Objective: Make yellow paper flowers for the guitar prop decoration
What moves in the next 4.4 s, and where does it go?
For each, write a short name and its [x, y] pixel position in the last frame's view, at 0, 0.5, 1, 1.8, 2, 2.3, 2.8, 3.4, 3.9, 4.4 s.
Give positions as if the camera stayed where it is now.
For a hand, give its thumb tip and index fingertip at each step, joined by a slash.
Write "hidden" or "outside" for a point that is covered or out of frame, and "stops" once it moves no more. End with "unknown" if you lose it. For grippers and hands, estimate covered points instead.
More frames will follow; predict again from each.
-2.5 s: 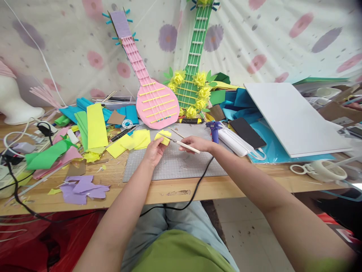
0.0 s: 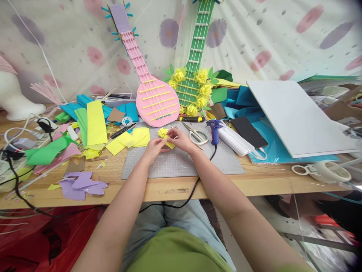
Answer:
white-handled scissors: [195, 134] [195, 134] [195, 134] [195, 134] [195, 134] [195, 134] [195, 134] [192, 132] [170, 138] [172, 142]
small folded yellow paper piece: [170, 144] [170, 144] [167, 138] [168, 142] [169, 147] [171, 146] [167, 144] [146, 132] [148, 121] [155, 126]
left hand: [169, 139]/[169, 142] [169, 139]/[170, 141] [164, 137]/[164, 138] [167, 139]/[166, 138] [171, 146]/[170, 145] [172, 147]/[171, 146] [167, 141]/[164, 141] [144, 133]/[145, 133] [148, 122]/[151, 122] [154, 123]/[159, 128]
right hand: [167, 140]/[168, 136] [167, 141]/[168, 137] [167, 137]/[170, 130] [172, 141]/[172, 133] [174, 145]/[171, 138] [176, 144]/[170, 138] [176, 135]/[174, 130] [194, 133]/[198, 131] [168, 141]/[173, 137] [170, 145]/[174, 143]

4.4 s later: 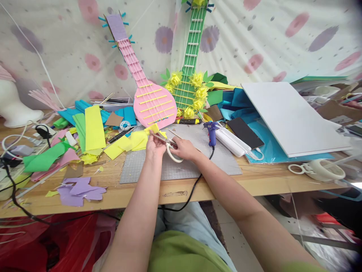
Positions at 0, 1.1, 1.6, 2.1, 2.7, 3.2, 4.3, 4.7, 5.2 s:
white-handled scissors: [169, 145] [171, 143] [171, 143] [175, 137] [172, 143] [170, 145] stops
right hand: [168, 149]/[172, 146] [169, 145]/[173, 146] [170, 145]/[175, 145] [174, 140]/[178, 142] [167, 148]/[175, 146] [165, 150]/[173, 149] [166, 150]/[174, 149] [168, 151]/[174, 149] [170, 151]/[177, 151]

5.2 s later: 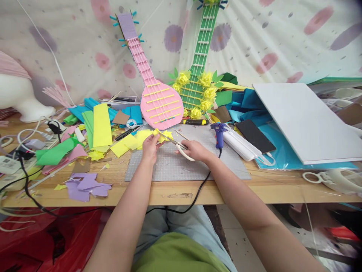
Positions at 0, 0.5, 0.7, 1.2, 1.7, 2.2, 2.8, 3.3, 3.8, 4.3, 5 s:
white-handled scissors: [179, 147] [180, 147] [181, 147] [182, 147] [181, 148] [187, 135] [187, 135] [192, 133] [192, 132] [189, 132] [188, 133]
small folded yellow paper piece: [158, 136] [161, 137] [162, 138] [163, 139] [164, 140] [171, 146] [175, 146] [176, 140] [174, 141] [178, 144] [182, 143]
left hand: [161, 133]/[159, 134] [162, 135]/[161, 135] [162, 135]/[162, 135] [164, 137]/[163, 137] [165, 138]/[163, 138] [175, 144]/[172, 144] [180, 146]/[177, 147] [178, 144]/[175, 144] [174, 141]/[176, 142] [176, 143]/[179, 146] [181, 146]/[181, 146]
right hand: [175, 151]/[182, 151] [176, 151]/[183, 151] [176, 152]/[184, 151] [177, 152]/[185, 151] [176, 151]/[184, 151] [179, 144]/[184, 142] [177, 143]/[183, 139] [180, 138]/[186, 135] [182, 141]/[182, 134] [181, 143]/[181, 137] [183, 145]/[185, 139]

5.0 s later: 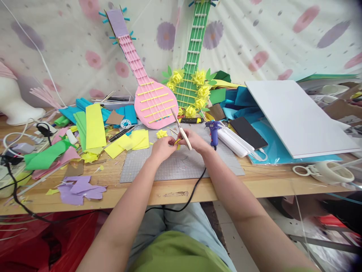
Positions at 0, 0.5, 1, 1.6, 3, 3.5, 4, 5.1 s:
white-handled scissors: [182, 132] [179, 139] [171, 145] [172, 145] [179, 147] [180, 146] [180, 144] [189, 135]
small folded yellow paper piece: [177, 142] [149, 131] [155, 133] [156, 133] [162, 138] [162, 140] [163, 140] [153, 134]
left hand: [176, 146]/[176, 145] [150, 131]/[150, 131] [155, 132]/[155, 132] [156, 133]/[155, 135] [163, 136]/[161, 138] [164, 138]/[161, 139] [166, 138]/[163, 139] [152, 133]/[149, 134]
right hand: [178, 144]/[179, 138] [173, 146]/[180, 142] [165, 150]/[173, 146] [164, 150]/[175, 148] [174, 152]/[181, 150] [174, 151]/[183, 150] [174, 148]/[183, 148] [190, 138]/[194, 133]

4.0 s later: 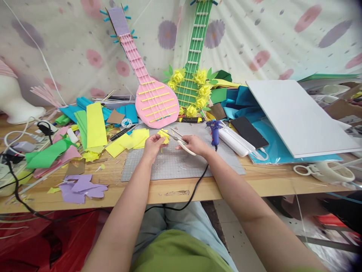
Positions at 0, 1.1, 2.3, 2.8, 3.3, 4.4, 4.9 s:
white-handled scissors: [182, 143] [190, 134] [198, 136] stops
small folded yellow paper piece: [165, 139] [154, 133] [163, 137] [174, 138] [185, 132] [176, 140] [176, 138]
curved yellow paper offcut: hidden [162, 145] [117, 168] stops
left hand: [167, 137]/[164, 138] [154, 132]/[151, 133] [164, 134]/[162, 135] [175, 138]/[174, 139] [187, 145]/[183, 135] [162, 131]/[162, 126] [171, 136]/[166, 123]
right hand: [176, 147]/[184, 147] [192, 138]/[195, 132] [164, 134]/[166, 130] [173, 135]/[177, 131] [187, 128]/[191, 126] [175, 137]/[179, 131] [176, 134]/[180, 129]

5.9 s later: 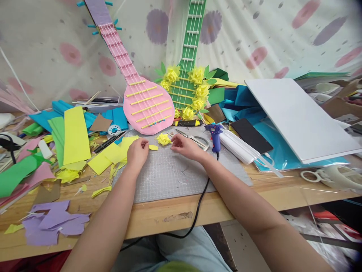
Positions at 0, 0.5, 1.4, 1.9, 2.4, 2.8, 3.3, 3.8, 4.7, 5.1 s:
blue hot glue gun: [215, 134] [216, 134] [205, 117] [193, 128] [192, 129] [189, 129] [190, 128] [182, 138] [181, 137] [184, 134]
single yellow paper petal: hidden hidden hidden hidden hidden hidden [148, 138] [156, 139] [158, 139] [160, 139]
left hand: [148, 144]/[148, 144] [154, 147]/[150, 146] [150, 144]/[148, 146] [149, 144]/[148, 140] [147, 144]/[147, 143] [146, 142]/[147, 142] [145, 137]/[145, 136] [154, 139]/[151, 138] [155, 139]/[152, 138] [157, 140]/[155, 138]
right hand: [172, 149]/[171, 143] [212, 147]/[225, 155] [202, 123]/[198, 123] [190, 133]/[188, 133] [188, 134]/[186, 135] [184, 135]/[183, 134] [185, 134]/[184, 136] [178, 142]/[182, 147] [178, 141]/[181, 145] [180, 138]/[184, 144]

